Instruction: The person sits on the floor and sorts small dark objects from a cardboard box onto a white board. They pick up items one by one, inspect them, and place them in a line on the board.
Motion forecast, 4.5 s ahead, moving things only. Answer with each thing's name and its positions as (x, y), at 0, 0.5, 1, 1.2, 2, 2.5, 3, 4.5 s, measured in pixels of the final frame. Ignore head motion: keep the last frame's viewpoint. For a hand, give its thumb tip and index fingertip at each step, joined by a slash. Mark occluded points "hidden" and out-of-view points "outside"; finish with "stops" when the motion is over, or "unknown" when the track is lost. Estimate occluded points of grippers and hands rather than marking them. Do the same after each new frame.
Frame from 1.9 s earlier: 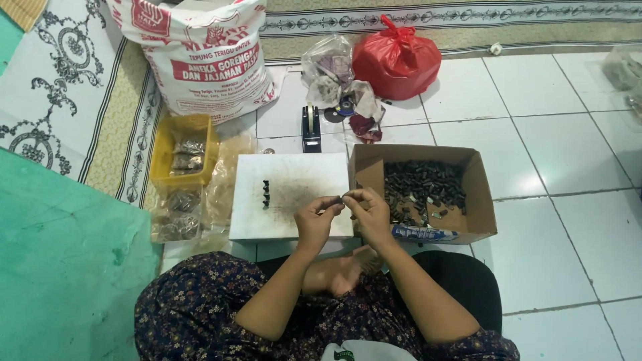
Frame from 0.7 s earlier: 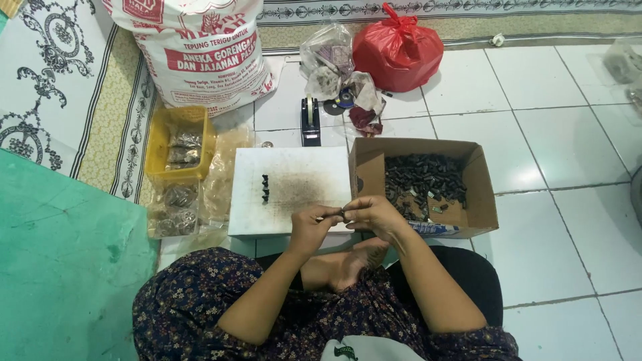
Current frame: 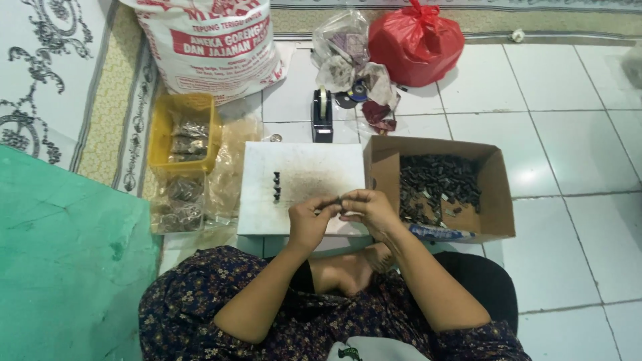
small dark piece: (338, 204) (276, 157) (273, 165) (275, 167) (278, 170) stops
left hand: (336, 206)/(335, 197) (263, 158)/(264, 147) (264, 162)/(269, 155) (262, 162)/(265, 153) (437, 200)/(443, 194) (422, 206)/(428, 197) (432, 193)/(426, 184) (404, 178)/(396, 176)
right hand: (340, 205)/(340, 202) (279, 159)/(279, 152) (279, 167)/(277, 162) (279, 169)/(277, 163) (443, 201)/(445, 195) (432, 206)/(432, 208) (436, 182)/(433, 181) (421, 188)/(421, 186)

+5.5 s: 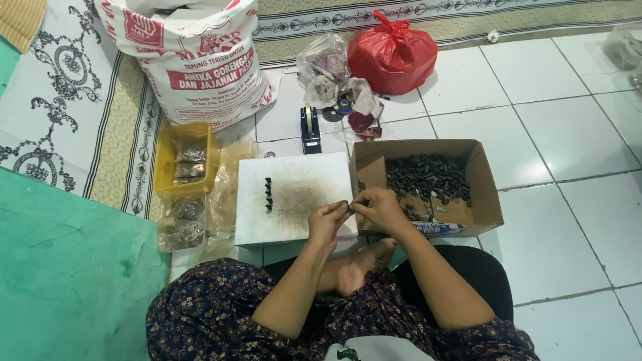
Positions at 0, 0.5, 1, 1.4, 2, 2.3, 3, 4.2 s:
small dark piece: (347, 205) (342, 211) (345, 215) (337, 210) (276, 208) stops
left hand: (348, 203)/(347, 203) (340, 208)/(338, 207) (345, 213)/(344, 211) (337, 206)/(336, 206) (272, 217)/(272, 210) (278, 223)/(275, 210) (319, 211)/(321, 205) (407, 201)/(410, 200)
right hand: (354, 205)/(353, 202) (343, 213)/(344, 208) (345, 217)/(347, 214) (337, 211)/(338, 206) (281, 209)/(281, 204) (280, 210)/(280, 205) (324, 200)/(322, 192) (415, 202)/(414, 198)

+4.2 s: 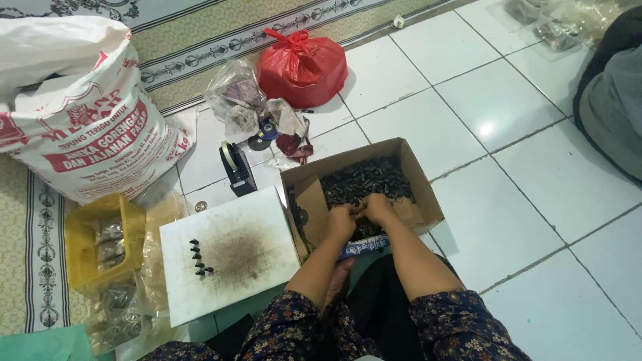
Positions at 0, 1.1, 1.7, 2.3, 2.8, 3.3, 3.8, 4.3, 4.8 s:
small dark piece: hidden (343, 204) (309, 229) (296, 251) (299, 262) (301, 262) (278, 262) (264, 262) (215, 254)
left hand: (352, 215)/(355, 213) (340, 206)/(336, 203) (304, 229)/(309, 227) (292, 251)/(300, 249) (295, 258)/(302, 255) (297, 260)/(302, 257) (270, 264)/(276, 259) (253, 263)/(261, 259) (203, 257)/(206, 253)
right hand: (360, 214)/(360, 209) (346, 201)/(352, 190) (310, 230)/(311, 220) (298, 254)/(294, 249) (297, 274)/(297, 264) (298, 271)/(299, 263) (271, 269)/(272, 264) (254, 267)/(255, 261) (212, 263)/(212, 252)

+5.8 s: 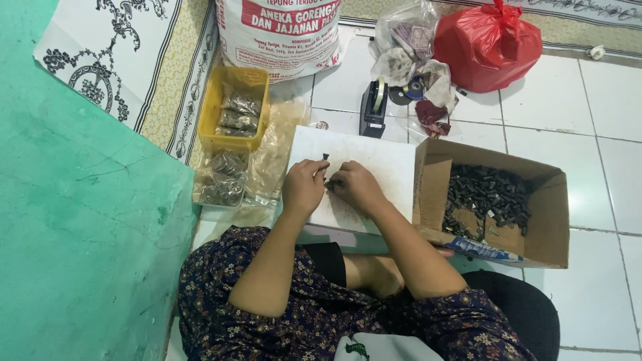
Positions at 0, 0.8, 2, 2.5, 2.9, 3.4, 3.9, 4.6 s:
left hand: (321, 170)/(326, 165) (323, 172)/(327, 167) (327, 172)/(330, 166) (450, 190)/(454, 183) (451, 216)/(453, 217) (466, 208)/(464, 207) (467, 205)/(466, 201) (449, 196)/(440, 191)
right hand: (336, 185)/(333, 180) (341, 181)/(336, 177) (337, 182)/(337, 173) (453, 185)/(453, 176) (471, 228)/(469, 221) (472, 216)/(473, 209) (477, 199)/(477, 196) (474, 189)/(482, 186)

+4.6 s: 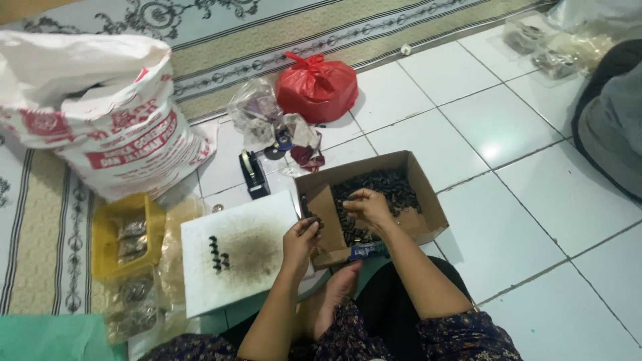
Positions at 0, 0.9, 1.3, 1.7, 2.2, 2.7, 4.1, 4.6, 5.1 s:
small dark piece: (314, 221) (304, 230) (307, 234) (309, 234) (291, 235) (245, 249) (224, 249) stops
left hand: (319, 222)/(317, 220) (302, 231)/(304, 227) (306, 233)/(309, 230) (307, 234)/(309, 231) (288, 238)/(291, 234) (240, 250)/(242, 248) (213, 251)/(218, 244) (223, 245)/(222, 236) (352, 233)/(357, 226)
right hand: (342, 205)/(349, 198) (309, 228)/(304, 222) (311, 236)/(307, 227) (311, 237)/(310, 230) (295, 240)/(293, 230) (245, 251)/(246, 244) (229, 252)/(227, 247) (297, 222)/(292, 213) (376, 227)/(374, 221)

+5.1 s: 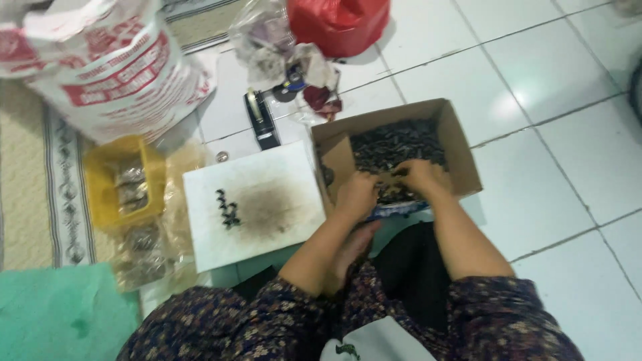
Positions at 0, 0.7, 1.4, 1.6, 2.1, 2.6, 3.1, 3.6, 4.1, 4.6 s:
small dark piece: hidden hidden (352, 172) (349, 174) (333, 184) (309, 201) (307, 206) (320, 215) (290, 207) (237, 202)
left hand: (373, 190)/(378, 183) (379, 178)/(372, 160) (355, 177)/(353, 172) (349, 179)/(348, 176) (343, 189)/(334, 182) (310, 205)/(305, 201) (307, 211)/(304, 206) (317, 216)/(315, 210) (289, 215)/(286, 208) (219, 227)/(214, 219)
right hand: (398, 184)/(396, 177) (383, 169)/(383, 160) (358, 169)/(356, 165) (352, 168)/(350, 166) (372, 153)/(375, 148) (311, 195)/(311, 188) (310, 203)/(311, 197) (319, 217)/(323, 214) (293, 215)/(295, 203) (240, 201)/(237, 193)

